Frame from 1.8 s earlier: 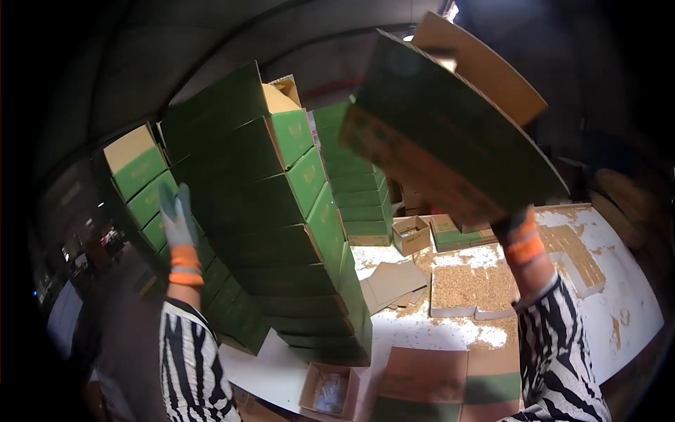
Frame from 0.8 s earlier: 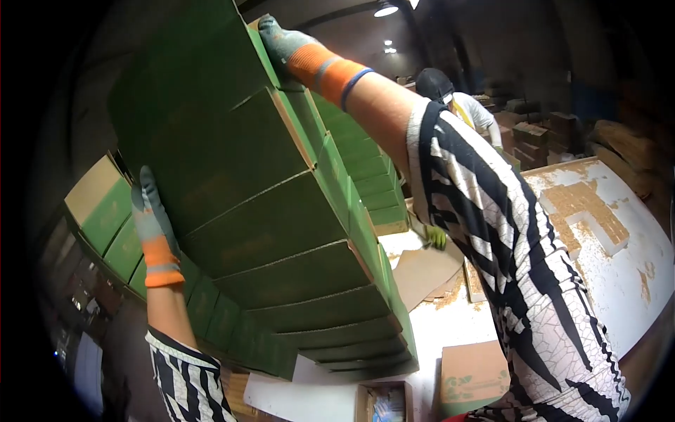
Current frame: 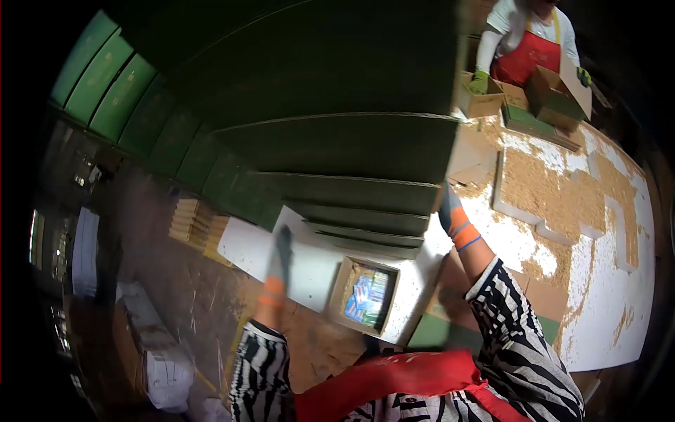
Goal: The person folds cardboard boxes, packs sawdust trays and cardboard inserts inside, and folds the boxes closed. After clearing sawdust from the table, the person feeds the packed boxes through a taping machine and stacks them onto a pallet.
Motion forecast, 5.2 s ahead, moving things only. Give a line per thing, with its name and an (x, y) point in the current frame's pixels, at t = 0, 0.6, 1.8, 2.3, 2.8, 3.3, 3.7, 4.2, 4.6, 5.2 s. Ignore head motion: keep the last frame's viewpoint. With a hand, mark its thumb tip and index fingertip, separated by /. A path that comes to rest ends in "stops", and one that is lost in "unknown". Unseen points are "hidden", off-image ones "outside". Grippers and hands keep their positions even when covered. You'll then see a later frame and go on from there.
tall stack of green boxes: (337, 132) (400, 122) (347, 73) (314, 17) (262, 52) (278, 100) stops
green and brown cardboard box: (506, 311) (506, 311) (506, 311) (506, 311) (506, 311) (506, 311) (509, 327) (562, 336) (566, 357) (599, 371)
left hand: (279, 234)/(286, 230) (291, 249)/(271, 227) (245, 148)/(243, 136) (227, 143)/(208, 131) (220, 164)/(188, 148) (385, 296)/(387, 262) (482, 299)/(454, 273) (539, 352)/(554, 335) (539, 356)/(531, 342) (549, 416)/(558, 377)
right hand: (435, 169)/(431, 161) (414, 163)/(422, 155) (409, 171)/(396, 165) (399, 157)/(382, 151) (382, 140)/(368, 138) (443, 306)/(458, 283) (551, 336)/(562, 332) (588, 335)/(594, 317) (573, 369)/(601, 341) (595, 388)/(605, 384)

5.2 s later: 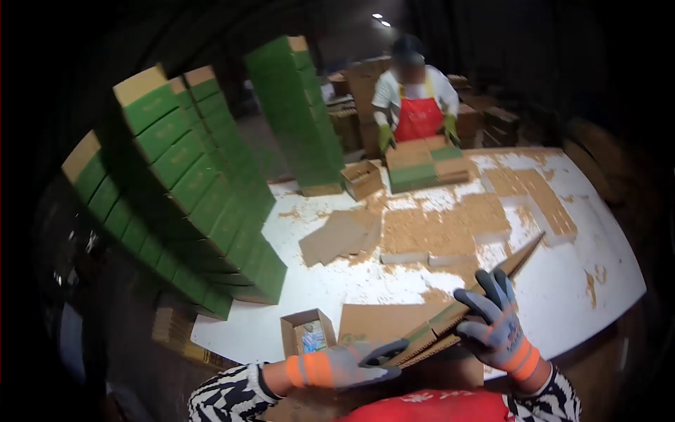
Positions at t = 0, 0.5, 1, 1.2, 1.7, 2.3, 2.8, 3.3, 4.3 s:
green and brown cardboard box: (448, 322) (424, 320) (409, 335) (410, 333) (429, 325) (412, 315) (424, 318) (392, 332) (408, 349)
white foam tray of sawdust: (554, 216) (554, 216) (554, 216) (554, 216) (554, 216) (554, 216) (551, 271) (545, 333) (407, 322)
left hand: (391, 376)/(398, 343) (351, 305)/(346, 291) (389, 337)/(390, 327) (396, 346)/(373, 314) (360, 328)/(353, 304) (378, 302)/(368, 295) (396, 300)/(384, 295) (340, 313)/(331, 304) (345, 311)/(350, 302)
right hand: (461, 341)/(467, 330) (485, 367)/(493, 359) (437, 360)/(436, 331) (433, 311)/(442, 274) (481, 306)/(475, 303) (542, 246)/(552, 239) (557, 294)/(563, 292) (560, 347)/(569, 343) (439, 322)/(450, 290)

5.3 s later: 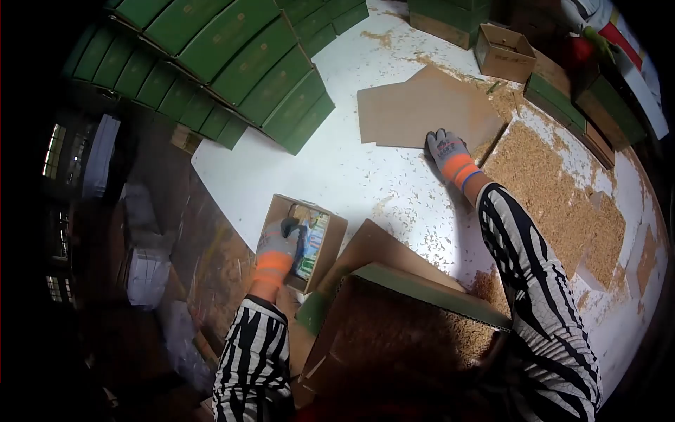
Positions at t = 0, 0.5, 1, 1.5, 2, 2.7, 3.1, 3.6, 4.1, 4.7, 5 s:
green and brown cardboard box: (406, 338) (406, 338) (406, 338) (407, 346) (419, 345) (328, 325) (200, 183) (228, 172) stops
green and brown cardboard box: (374, 253) (374, 253) (374, 253) (374, 253) (374, 253) (374, 253) (374, 253) (414, 310) (431, 330) (408, 378) (416, 381)
brown cardboard insert sheet: (427, 114) (399, 170) (502, 342) (393, 371) (405, 345) (310, 326) (196, 188) (219, 176) stops
small printed packet: hidden (301, 223) (373, 364) hidden hidden hidden hidden hidden hidden hidden hidden
left hand: (301, 231)/(294, 223) (309, 228)/(303, 225) (314, 361)/(318, 339) (340, 362)/(321, 304) (305, 343)/(345, 326) (252, 308)/(250, 258) (176, 191)/(183, 183) (225, 255)/(227, 242) (363, 341)/(326, 314) (339, 420)/(375, 395) (306, 389)/(289, 342)
right hand: (434, 159)/(434, 136) (466, 200)/(459, 180) outside outside/(376, 399) (439, 389)/(432, 361) (366, 393)/(413, 336) (333, 324)/(363, 294) (488, 354)/(513, 362) (518, 404)/(537, 386) outside outside

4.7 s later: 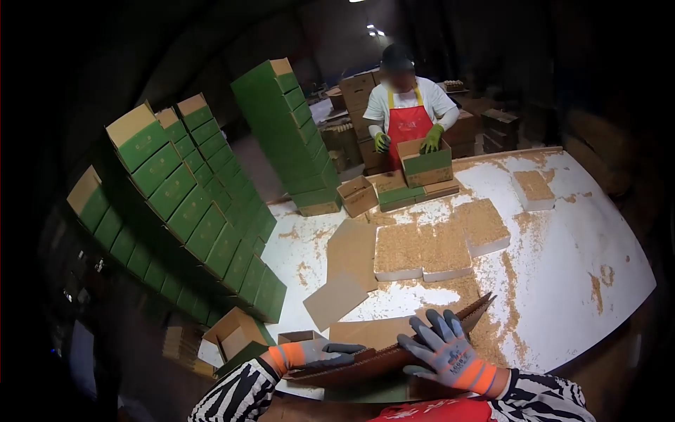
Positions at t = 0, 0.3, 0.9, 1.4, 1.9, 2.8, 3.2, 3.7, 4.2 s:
green and brown cardboard box: (390, 353) (369, 344) (369, 357) (377, 366) (370, 354) (379, 351) (381, 349) (359, 351) (365, 345)
white foam tray of sawdust: (482, 227) (482, 227) (482, 227) (482, 227) (482, 227) (541, 324) (556, 340) (405, 338) (386, 347)
left hand: (348, 360)/(361, 347) (313, 320)/(302, 309) (352, 356)/(343, 343) (339, 349)/(331, 347) (325, 333)/(320, 318) (335, 342)/(331, 343) (335, 337)/(338, 339) (320, 332)/(334, 328) (316, 333)/(322, 329)
right hand: (409, 370)/(403, 338) (429, 394)/(446, 382) (398, 375)/(386, 355) (449, 315)/(450, 304) (428, 391)/(410, 375) (545, 367)/(556, 350) (558, 368)/(571, 358) (431, 342)/(447, 304) (404, 350)/(429, 342)

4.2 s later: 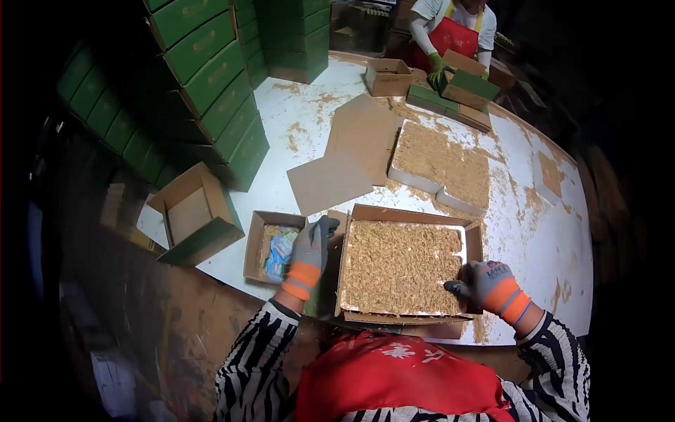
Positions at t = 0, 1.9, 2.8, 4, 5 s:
green and brown cardboard box: (406, 269) (404, 250) (402, 266) (243, 240) (187, 212)
brown cardboard insert sheet: (329, 181) (388, 254) (401, 259) (246, 241) (189, 214)
left hand: (322, 227)/(327, 222) (331, 269)/(312, 248) (379, 272)/(355, 250) (162, 252)/(155, 240) (174, 259)/(175, 247)
right hand: (447, 287)/(466, 283) (442, 277)/(423, 270) (451, 265)/(454, 247) (284, 221)/(280, 211) (202, 203)/(211, 193)

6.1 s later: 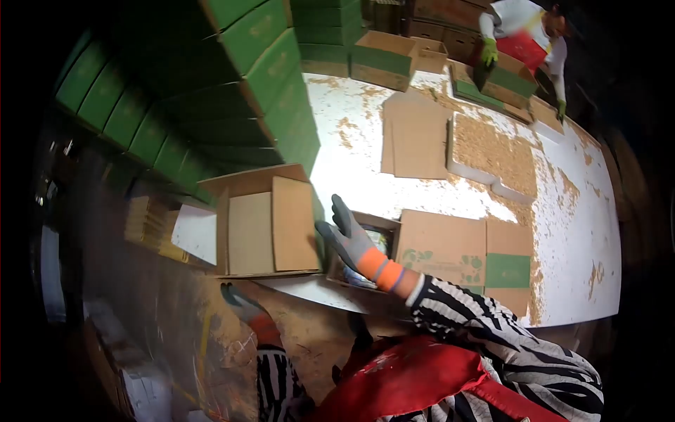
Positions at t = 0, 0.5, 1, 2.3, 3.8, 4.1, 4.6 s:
green and brown cardboard box: (464, 258) (481, 265) (543, 261) (534, 265) (534, 277) (547, 270) (482, 271)
left hand: (243, 296)/(235, 289) (456, 286)/(446, 257) (514, 271)/(513, 244) (517, 263)/(505, 250) (506, 243)/(474, 225) (527, 264)/(511, 247) (432, 249)/(415, 231)
right hand: (324, 231)/(341, 202) (519, 257)/(535, 244) (567, 240)/(570, 221) (589, 308)/(587, 291) (565, 275)/(559, 269) (571, 241)/(554, 238) (566, 242)/(558, 228)

